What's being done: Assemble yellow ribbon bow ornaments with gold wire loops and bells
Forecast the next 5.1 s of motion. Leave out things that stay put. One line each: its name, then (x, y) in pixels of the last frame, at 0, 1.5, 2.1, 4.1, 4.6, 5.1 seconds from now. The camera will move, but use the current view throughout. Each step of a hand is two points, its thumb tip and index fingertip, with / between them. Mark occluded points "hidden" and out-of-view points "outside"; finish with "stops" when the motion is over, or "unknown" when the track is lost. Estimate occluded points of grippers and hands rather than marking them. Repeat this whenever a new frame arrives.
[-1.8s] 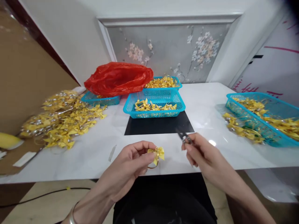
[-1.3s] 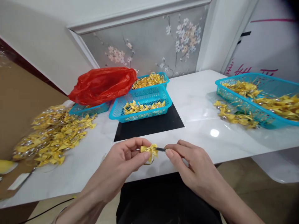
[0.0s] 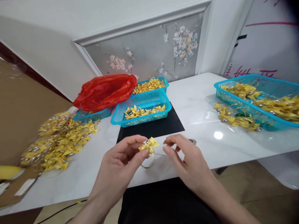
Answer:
yellow ribbon bow ornament with bell: (149, 147) (133, 187) (136, 181) hidden hidden hidden
metal thread snips: (191, 142) (179, 135) stops
left hand: (150, 149)/(147, 141) (126, 179)/(136, 172) (134, 162)/(132, 175) (72, 151)/(72, 154) (84, 168)/(91, 167) (41, 193)/(48, 190)
right hand: (167, 146)/(163, 146) (143, 174)/(143, 184) (147, 174)/(143, 180) (169, 146)/(167, 142) (162, 158)/(163, 163) (160, 159)/(163, 164)

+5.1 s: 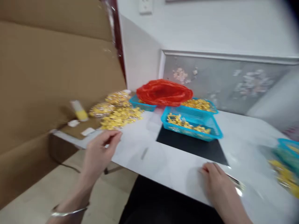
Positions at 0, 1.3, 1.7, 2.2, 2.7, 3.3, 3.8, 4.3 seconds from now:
sewing needle: (204, 166) (204, 166) (201, 154) (211, 159) (221, 163) (219, 164) stops
left hand: (123, 138)/(125, 138) (194, 153)/(198, 156) (195, 151)/(198, 152) (203, 159)/(203, 167) (213, 162)/(206, 159) (215, 168)/(211, 176) (210, 168)/(205, 175) (208, 172)/(201, 177)
right hand: (205, 171)/(203, 176) (216, 162)/(211, 161) (203, 156)/(201, 158) (211, 152)/(212, 159) (218, 155)/(218, 162) (222, 157)/(224, 165) (240, 163)/(240, 171) (240, 154)/(235, 157)

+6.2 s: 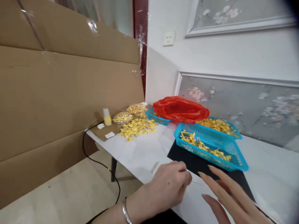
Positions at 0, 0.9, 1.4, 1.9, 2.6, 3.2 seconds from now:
cone spool of yellow thread: (107, 117) (107, 117) (107, 117) (109, 122) (150, 128) (195, 165)
left hand: (184, 179)/(187, 189) (82, 157)/(81, 161) (86, 137)/(87, 139) (100, 114)/(101, 112) (135, 123)/(139, 124) (210, 159)/(218, 169)

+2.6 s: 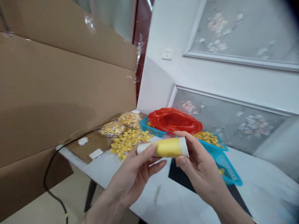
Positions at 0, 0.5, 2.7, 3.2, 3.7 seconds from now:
cone spool of yellow thread: (164, 148) (232, 198) hidden hidden (276, 165)
left hand: (157, 146)/(158, 145) (260, 195)/(266, 206) unknown
right hand: (177, 155)/(176, 134) (267, 198)/(265, 205) unknown

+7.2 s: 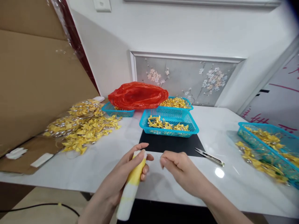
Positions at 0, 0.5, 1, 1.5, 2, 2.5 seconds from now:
metal thread snips: (210, 157) (208, 155) (207, 153) (157, 166) (175, 151) (145, 179)
cone spool of yellow thread: (132, 184) (123, 169) (129, 176) (128, 185) (126, 181) (128, 188)
left hand: (147, 151)/(147, 145) (134, 152)/(130, 142) (130, 150)/(132, 138) (131, 156)/(136, 146) (134, 161)/(133, 152) (129, 164)/(130, 150)
right hand: (162, 158)/(166, 172) (196, 151)/(192, 154) (210, 154)/(208, 154) (147, 171)/(154, 182) (170, 156)/(169, 150) (149, 182)/(146, 207)

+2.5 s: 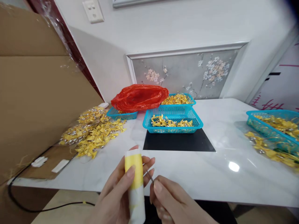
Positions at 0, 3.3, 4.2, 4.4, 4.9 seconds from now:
metal thread snips: (150, 176) (221, 137) (222, 138) (220, 141) (227, 143)
cone spool of yellow thread: (135, 185) hidden (43, 150) stops
right hand: (153, 178)/(154, 202) (218, 139)/(219, 135) (222, 140)/(223, 137) (219, 139)/(218, 137) (178, 170)/(170, 171)

